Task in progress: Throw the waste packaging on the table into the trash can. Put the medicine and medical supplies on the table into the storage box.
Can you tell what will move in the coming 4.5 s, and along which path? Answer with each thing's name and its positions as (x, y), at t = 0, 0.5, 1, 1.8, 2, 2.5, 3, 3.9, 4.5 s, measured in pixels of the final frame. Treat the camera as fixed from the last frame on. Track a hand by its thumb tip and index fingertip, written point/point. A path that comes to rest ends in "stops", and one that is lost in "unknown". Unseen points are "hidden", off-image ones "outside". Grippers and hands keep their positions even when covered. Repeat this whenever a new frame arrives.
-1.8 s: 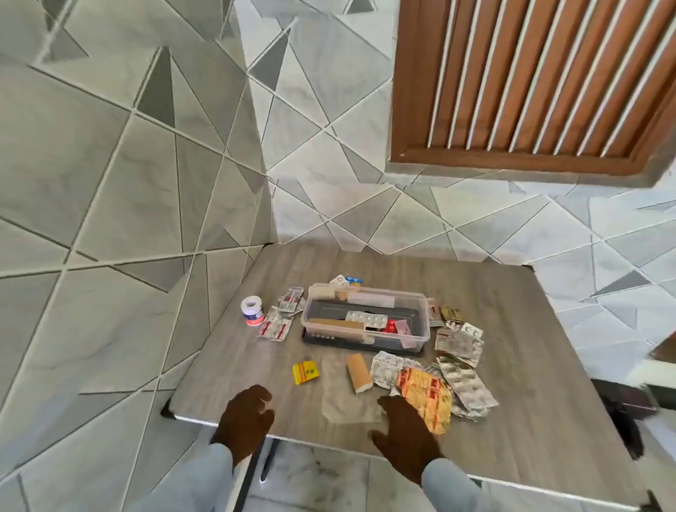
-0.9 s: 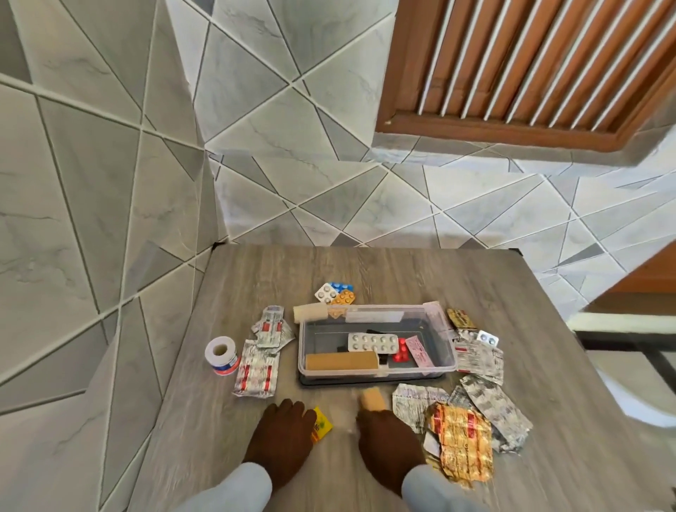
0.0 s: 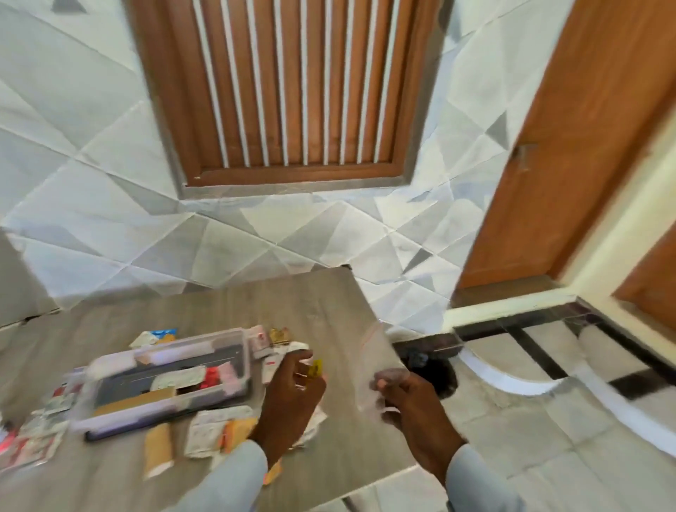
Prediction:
small yellow packet: (314, 368) (467, 345) (464, 324) (433, 352) (422, 360) (413, 368) hidden hidden hidden
clear plastic bag: (375, 364) (487, 373) (499, 342) (446, 372) (435, 386) hidden hidden hidden hidden
left hand: (326, 379)/(319, 357) (480, 354)/(461, 336) (471, 327)/(459, 322) (436, 351)/(426, 358) (422, 363)/(418, 364) (419, 369)/(412, 373) (414, 342)/(412, 343) (351, 303)/(349, 297) (161, 465)/(169, 449)
right hand: (378, 386)/(373, 384) (514, 370)/(507, 370) (512, 319)/(514, 330) (454, 353)/(454, 351) (442, 366)/(442, 363) (432, 379)/(430, 373) (428, 340)/(428, 339) (382, 249)/(385, 245) (255, 343)/(247, 344)

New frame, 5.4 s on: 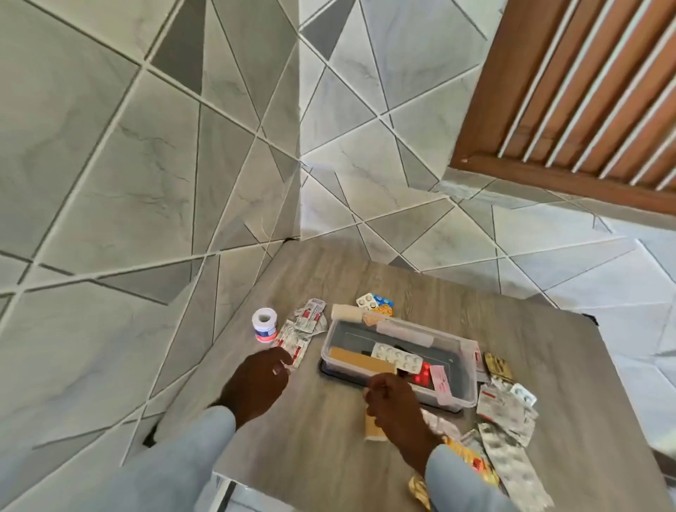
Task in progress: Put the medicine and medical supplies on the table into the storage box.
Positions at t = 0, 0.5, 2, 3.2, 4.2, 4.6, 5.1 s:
white tape roll with red and blue label: (265, 324) (264, 321) (360, 338) (353, 329) stops
tan bandage roll: (374, 426) (376, 408) (391, 332) (341, 338) (349, 342) stops
cream bandage roll: (348, 314) (348, 314) (348, 314) (348, 314) (350, 309) (340, 302) (351, 284)
left hand: (284, 372)/(293, 365) (271, 336)/(254, 307) (355, 346)/(365, 325) (343, 289)/(350, 290) (334, 313)/(350, 300) (326, 304)/(340, 292) (341, 296)/(350, 279)
right hand: (368, 392)/(365, 390) (360, 411)/(392, 407) (382, 329)/(398, 328) (351, 339)/(350, 330) (339, 347)/(352, 348) (338, 343)/(344, 334) (349, 335)/(351, 337)

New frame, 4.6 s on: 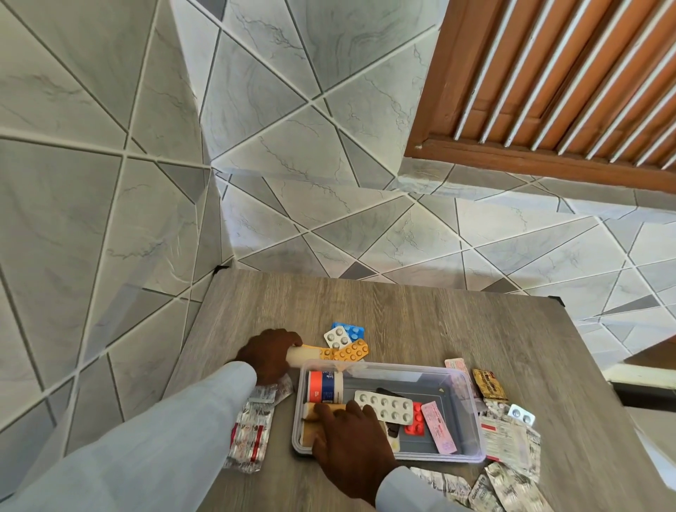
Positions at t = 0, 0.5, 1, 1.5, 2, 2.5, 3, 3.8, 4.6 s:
cream bandage roll: (303, 356) (315, 345) (368, 390) (355, 389) stops
silver medicine strips with red stripes: (255, 424) (255, 424) (255, 424) (255, 424) (255, 424) (255, 424) (255, 425) (234, 428) (414, 422)
left hand: (286, 364)/(300, 341) (305, 363)/(312, 332) (352, 381)/(372, 360) (303, 368)/(313, 362) (268, 375)/(280, 369) (261, 405)/(218, 393) (279, 384)/(227, 381) (255, 398)/(247, 390) (382, 377)/(380, 351)
right hand: (313, 434)/(318, 408) (325, 418)/(327, 411) (361, 403)/(377, 384) (348, 396)/(363, 385) (363, 402)/(373, 398) (362, 443)/(362, 435) (334, 419)/(333, 407) (311, 405)/(308, 397) (407, 433)/(394, 424)

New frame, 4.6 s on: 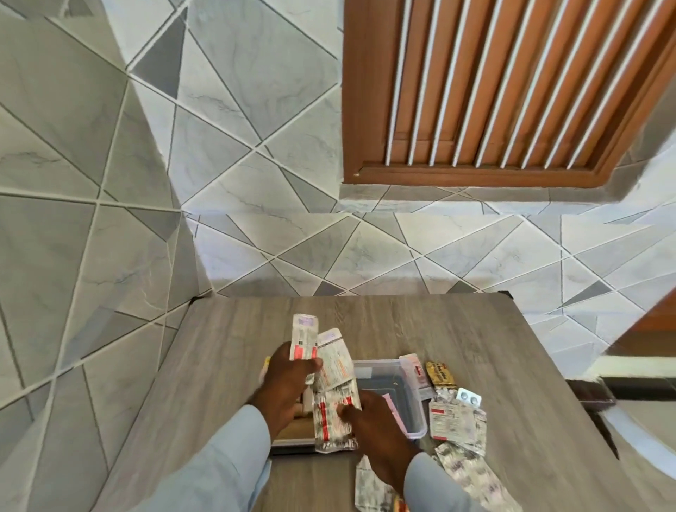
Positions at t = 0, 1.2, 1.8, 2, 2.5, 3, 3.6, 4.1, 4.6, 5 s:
silver medicine strips with red stripes: (330, 385) (382, 404) (391, 402) (377, 405) (377, 405) (377, 405) hidden hidden hidden hidden
gold foil medicine strips: (399, 505) (399, 505) (399, 505) (399, 505) outside outside (383, 407) (374, 397) stops
left hand: (320, 363)/(319, 342) (347, 396)/(355, 375) (398, 400)/(389, 406) (419, 450)/(410, 456) outside/(384, 480) outside/(380, 488) (343, 413)/(339, 385) (340, 395)/(351, 377) (336, 397)/(344, 384) (337, 394)/(353, 377)
right hand: (342, 408)/(329, 400) (409, 398)/(407, 390) (452, 457)/(455, 441) outside/(432, 465) outside/(423, 484) outside/(414, 509) (393, 408)/(386, 400) (388, 419)/(402, 383) (376, 411)/(373, 386) (386, 402)/(382, 376)

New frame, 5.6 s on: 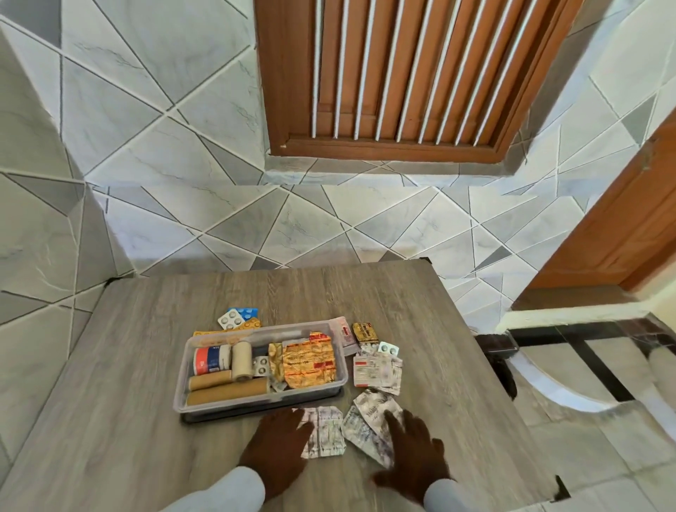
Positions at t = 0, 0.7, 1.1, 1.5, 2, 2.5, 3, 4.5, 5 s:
yellow blister pack with silver back: (321, 432) (305, 408) (230, 370) (205, 376) stops
large silver blister packs: (373, 425) (363, 379) (278, 349) (230, 360) (239, 358) stops
small orange, white and blue blister packs: (238, 320) (238, 320) (238, 320) (238, 320) (238, 320) (234, 321) (234, 308) (285, 364) (285, 364)
left hand: (306, 455)/(313, 416) (285, 400)/(283, 384) (217, 353)/(226, 342) (184, 352)/(203, 336) (211, 322)/(202, 306) (233, 332)/(214, 311) (226, 313)/(224, 309) (321, 318)/(325, 308) (359, 332)/(359, 299)
right hand: (369, 475)/(390, 408) (378, 393)/(370, 374) (306, 374)/(288, 349) (255, 380)/(238, 353) (251, 315)/(250, 304) (238, 330)/(243, 303) (237, 310)/(241, 305) (373, 341)/(374, 329) (368, 373)/(377, 330)

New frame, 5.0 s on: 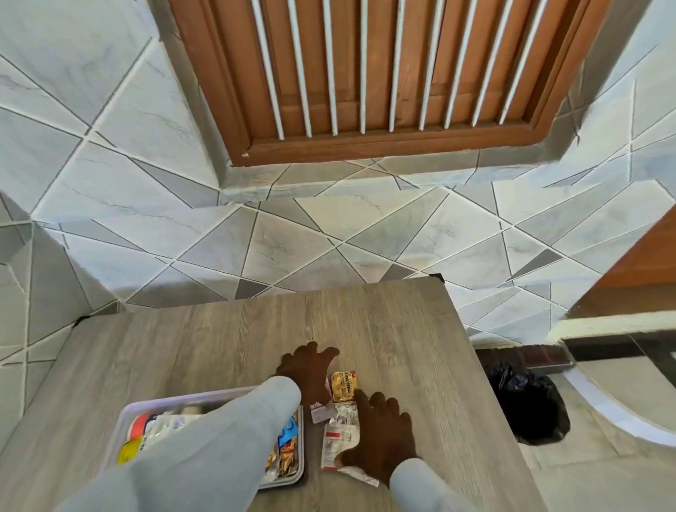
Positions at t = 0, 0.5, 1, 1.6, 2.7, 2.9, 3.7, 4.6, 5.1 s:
small gold and brown sachet: (344, 386) (349, 380) (362, 392) (367, 390) (250, 365) (245, 371) (172, 433) (175, 453) hidden
pale pink medicine strip: (322, 410) (319, 419) (321, 424) (323, 434) (237, 447) (237, 447) hidden hidden hidden
white and silver medicine strips with red label: (341, 440) (343, 435) (351, 441) (355, 442) (297, 425) (278, 438) (238, 442) (247, 445) (253, 440)
left hand: (330, 398)/(335, 347) (347, 396)/(334, 358) (353, 397)/(351, 386) (357, 379)/(354, 380) (225, 378)/(236, 377) (220, 378)/(225, 378) (147, 450)/(140, 464) (149, 439)/(145, 429) (210, 434)/(226, 405)
right hand: (336, 458)/(357, 389) (336, 448)/(352, 391) (344, 444)/(363, 384) (348, 442)/(365, 391) (290, 424)/(303, 406) (266, 435)/(285, 417) (247, 430)/(273, 421) (278, 434)/(278, 401) (289, 426)/(279, 415)

